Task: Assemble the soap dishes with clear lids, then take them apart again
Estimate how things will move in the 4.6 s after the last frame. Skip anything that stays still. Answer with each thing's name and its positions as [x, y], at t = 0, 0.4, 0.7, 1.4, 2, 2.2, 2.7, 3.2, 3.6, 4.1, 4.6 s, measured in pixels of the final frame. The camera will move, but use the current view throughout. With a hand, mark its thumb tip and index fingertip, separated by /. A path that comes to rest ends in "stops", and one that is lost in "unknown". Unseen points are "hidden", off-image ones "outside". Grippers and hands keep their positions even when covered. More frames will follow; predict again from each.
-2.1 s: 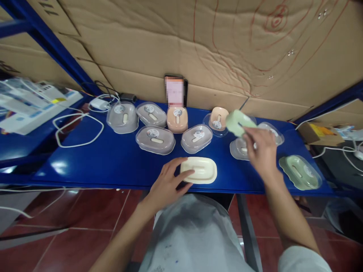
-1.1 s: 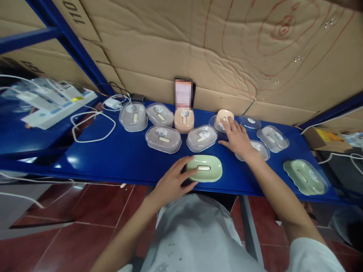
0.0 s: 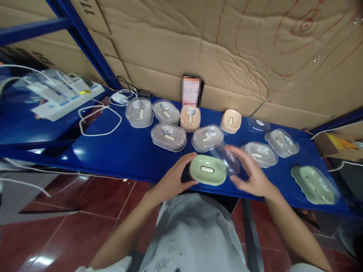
green oval soap dish insert: [208, 171] [205, 170] [206, 172] [203, 171] [208, 139] [208, 139] [200, 140] stops
clear lid with sticker: [226, 159] [206, 168] [206, 170] [205, 169] [210, 137] [210, 136] [202, 136] stops
peach soap dish insert: [231, 121] [231, 121] [231, 121] [231, 121] [231, 121] [231, 121] [232, 121] [230, 141] [254, 160] [240, 174] [215, 175]
cream soap dish base: hidden hidden hidden hidden hidden hidden hidden hidden [226, 149] [197, 177] [203, 177]
gray soap dish insert: [208, 138] [208, 138] [208, 138] [207, 139] [212, 116] stops
clear lid with sticker: [209, 135] [209, 135] [209, 135] [209, 136] [212, 112] stops
left hand: [198, 181]/[197, 155] [198, 182]/[201, 159] [197, 182]/[202, 160] [197, 184]/[196, 167] [209, 154]/[202, 143] [208, 151]/[201, 139] [209, 164]/[214, 153] [221, 172]/[220, 151] [226, 174]/[226, 158] [186, 188]/[187, 185] [202, 188]/[208, 173]
right hand: [230, 173]/[229, 147] [211, 187]/[205, 172] [213, 189]/[204, 180] [211, 163]/[204, 152] [254, 130]/[253, 121] [249, 133]/[247, 122] [232, 134]/[230, 128] [224, 153]/[228, 145] [241, 176]/[253, 150] [242, 189]/[241, 173] [221, 193]/[216, 179]

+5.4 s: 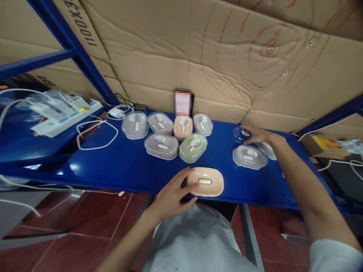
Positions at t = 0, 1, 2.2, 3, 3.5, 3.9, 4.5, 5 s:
peach soap dish insert: [205, 181] [202, 180] [212, 172] [228, 155] [229, 147] [222, 160] stops
cream soap dish base: [205, 181] hidden hidden [243, 165] [217, 165] stops
clear lid with sticker: [241, 134] [205, 180] [217, 171] [232, 135] [232, 135] [232, 135] hidden hidden
gray soap dish insert: [250, 157] [250, 157] [244, 155] [237, 140] [247, 148] stops
clear lid with sticker: [251, 154] [251, 154] [250, 154] [256, 124] stops
gray soap dish insert: [272, 146] [272, 146] [272, 146] [272, 146] [264, 144] [261, 143] [244, 130] [234, 134]
clear lid with sticker: [273, 144] [273, 144] [273, 144] [273, 144] [266, 138] [266, 135] [269, 135] [269, 135]
gray soap dish insert: [202, 125] [202, 125] [202, 125] [202, 125] [202, 125] [208, 127] [217, 130] [215, 125]
left hand: [194, 194]/[199, 185] [195, 191]/[194, 167] [208, 184]/[215, 174] [227, 165]/[230, 159] [216, 148]/[223, 145] [213, 127]/[208, 119] [220, 115]/[222, 111] [223, 136]/[219, 135]
right hand: [243, 136]/[239, 125] [205, 194]/[199, 178] [239, 159]/[240, 143] [238, 140]/[233, 136] [263, 139]/[265, 132] [260, 140]/[260, 138] [252, 134]/[248, 131] [241, 134]/[239, 134]

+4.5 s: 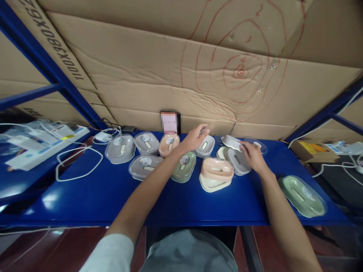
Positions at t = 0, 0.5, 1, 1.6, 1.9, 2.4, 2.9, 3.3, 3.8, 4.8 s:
green oval soap dish insert: [184, 167] [184, 167] [184, 167] [184, 167] [184, 167] [184, 167] [184, 167] [184, 167] [184, 167] [195, 146]
clear lid with sticker: [185, 161] hidden hidden hidden hidden hidden [191, 156] [188, 152] [190, 155] hidden
peach soap dish insert: [217, 169] [217, 169] [217, 169] [217, 169] [217, 169] [209, 177] [208, 172] hidden hidden [224, 182]
gray soap dish insert: [238, 162] [238, 162] [238, 162] [240, 177] [244, 174] [254, 169] stops
gray soap dish insert: [233, 143] [223, 148] [223, 149] [235, 140] stops
left hand: [207, 132]/[208, 127] [212, 151]/[208, 151] [207, 153]/[208, 147] [201, 148]/[203, 147] [195, 168]/[194, 160] [194, 162]/[192, 152] [193, 151]/[192, 143] [186, 143]/[191, 139] [182, 157]/[184, 160] [194, 156]/[196, 151]
right hand: [241, 147]/[237, 144] [230, 148]/[229, 148] [225, 150]/[224, 149] [239, 169]/[238, 165] [246, 188]/[242, 176] [225, 185]/[217, 172] [216, 188]/[205, 175] [195, 173]/[186, 169] [193, 160]/[190, 161] [198, 198]/[196, 186]

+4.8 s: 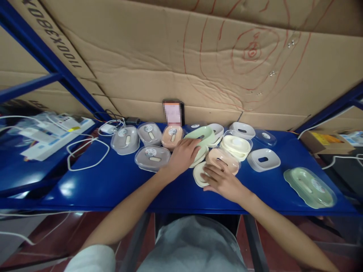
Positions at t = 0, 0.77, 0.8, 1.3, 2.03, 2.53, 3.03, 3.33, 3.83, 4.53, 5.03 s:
green oval soap dish insert: [200, 138] [212, 145] stops
gray soap dish insert: [153, 159] [154, 170] [153, 170] [145, 163] [130, 175] [130, 175] [130, 175] [130, 175] [152, 163] [193, 146] [187, 144]
clear lid with sticker: [152, 154] [154, 165] [153, 165] [146, 160] [130, 163] [130, 163] [130, 163] [130, 163] [130, 163] [130, 163] [136, 163]
peach soap dish insert: [172, 137] [170, 141] [170, 140] [172, 145] [175, 159] [177, 152] [206, 130] [212, 131] stops
clear lid with sticker: [172, 131] [171, 134] [171, 133] [174, 138] [182, 134] [192, 128] stops
cream soap dish base: hidden hidden hidden hidden hidden [181, 166] [176, 156] stops
green scalloped soap dish insert: [309, 188] [309, 188] [309, 188] [309, 188] [309, 188] [309, 188] [287, 174] [280, 181] [276, 175] [248, 143] [262, 131]
clear lid with sticker: [313, 185] [313, 185] [313, 185] [313, 185] [313, 185] [313, 185] [292, 170] [259, 145] [264, 146] stops
left hand: [198, 148]/[201, 142] [155, 177]/[155, 163] [155, 176]/[155, 162] [154, 167]/[151, 159] [178, 174]/[177, 159] [185, 162]/[186, 153] [207, 143]/[214, 136] [205, 152]/[211, 143] [160, 173]/[160, 166] [192, 154]/[198, 148] [148, 170]/[142, 157]
right hand: [203, 188]/[201, 177] [175, 154]/[168, 140] [173, 153]/[168, 138] [174, 155]/[169, 141] [190, 128]/[188, 124] [256, 128]/[255, 121] [283, 175]/[294, 163] [250, 149]/[257, 135] [272, 180]/[280, 171] [248, 156]/[247, 147] [265, 189]/[266, 175]

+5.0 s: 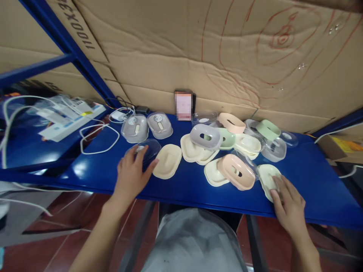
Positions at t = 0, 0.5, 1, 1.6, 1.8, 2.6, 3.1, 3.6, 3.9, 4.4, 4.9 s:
cream scalloped soap dish base: [270, 181] [274, 179] [278, 178] stops
gray soap dish insert: [160, 125] [160, 123] [202, 120] [256, 119] [250, 121] [258, 113] [244, 108] [243, 119] stops
clear lid with sticker: [159, 121] [159, 118] [192, 124] [246, 116] [239, 110] hidden hidden hidden hidden hidden hidden
cream soap dish base: hidden hidden hidden hidden [248, 122] [255, 122] [260, 121] [255, 133] [253, 130] [256, 133] [256, 133]
gray scalloped soap dish insert: [135, 129] [135, 129] [135, 129] [135, 129] [135, 129] [135, 129] [135, 129] [131, 129] [144, 119] [204, 116] [199, 120]
clear lid with sticker: [133, 123] [133, 123] [133, 123] [133, 123] [133, 123] [133, 123] [133, 123] [137, 117] [140, 113] [195, 115] [192, 118]
left hand: [156, 160]/[150, 146] [177, 129]/[166, 116] [192, 135]/[189, 115] [250, 129]/[243, 111] [235, 114]/[234, 108] [250, 134]/[250, 125] [236, 126]/[239, 108] [157, 118]/[146, 106] [149, 118]/[138, 109] [202, 118]/[192, 100] [197, 121]/[191, 109]
right hand: [274, 191]/[276, 176] [255, 175]/[256, 162] [231, 163]/[234, 132] [265, 121]/[260, 108] [268, 120]/[262, 115] [256, 125]/[259, 111] [265, 121]/[272, 117] [259, 124]/[267, 116] [248, 128]/[252, 117] [202, 120]/[205, 102] [205, 118]/[204, 112]

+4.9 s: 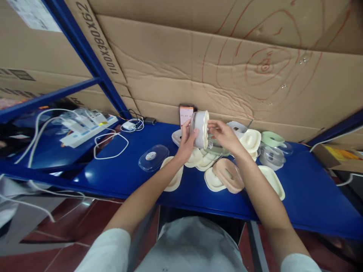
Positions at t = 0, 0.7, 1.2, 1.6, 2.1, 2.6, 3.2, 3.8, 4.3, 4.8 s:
gray soap dish insert: [178, 138] [178, 138] [178, 138] [178, 138] [178, 138] [178, 138] [178, 138] [168, 135] stops
cream soap dish base: [172, 175] [172, 175] [172, 175] [172, 175] [172, 175] [172, 175] [172, 175] [172, 175] [172, 175] [163, 172]
gray scalloped soap dish insert: [200, 129] [206, 135] [203, 132] [205, 131] [200, 130] [212, 133] [212, 128] [187, 135] stops
clear lid with sticker: [194, 128] [199, 133] [194, 130] [197, 129] [194, 128] [200, 131] [153, 130] [150, 135] stops
cream scalloped soap dish base: [206, 129] hidden hidden hidden [211, 131] [223, 135] [225, 132] [204, 151] [190, 200] [195, 194]
left hand: [198, 130]/[193, 120] [205, 133]/[198, 123] [207, 137]/[194, 121] [205, 136]/[194, 122] [201, 133]/[190, 122] [205, 134]/[199, 123] [162, 133]/[152, 127] [169, 134]/[168, 128] [180, 189]/[184, 179] [163, 189]/[171, 183]
right hand: [204, 127]/[204, 122] [209, 125]/[206, 128] [205, 125]/[205, 122] [209, 126]/[208, 120] [215, 126]/[213, 118] [210, 125]/[212, 120] [221, 118]/[226, 113] [201, 138]/[198, 130] [201, 220]/[195, 201] [189, 208]/[193, 182]

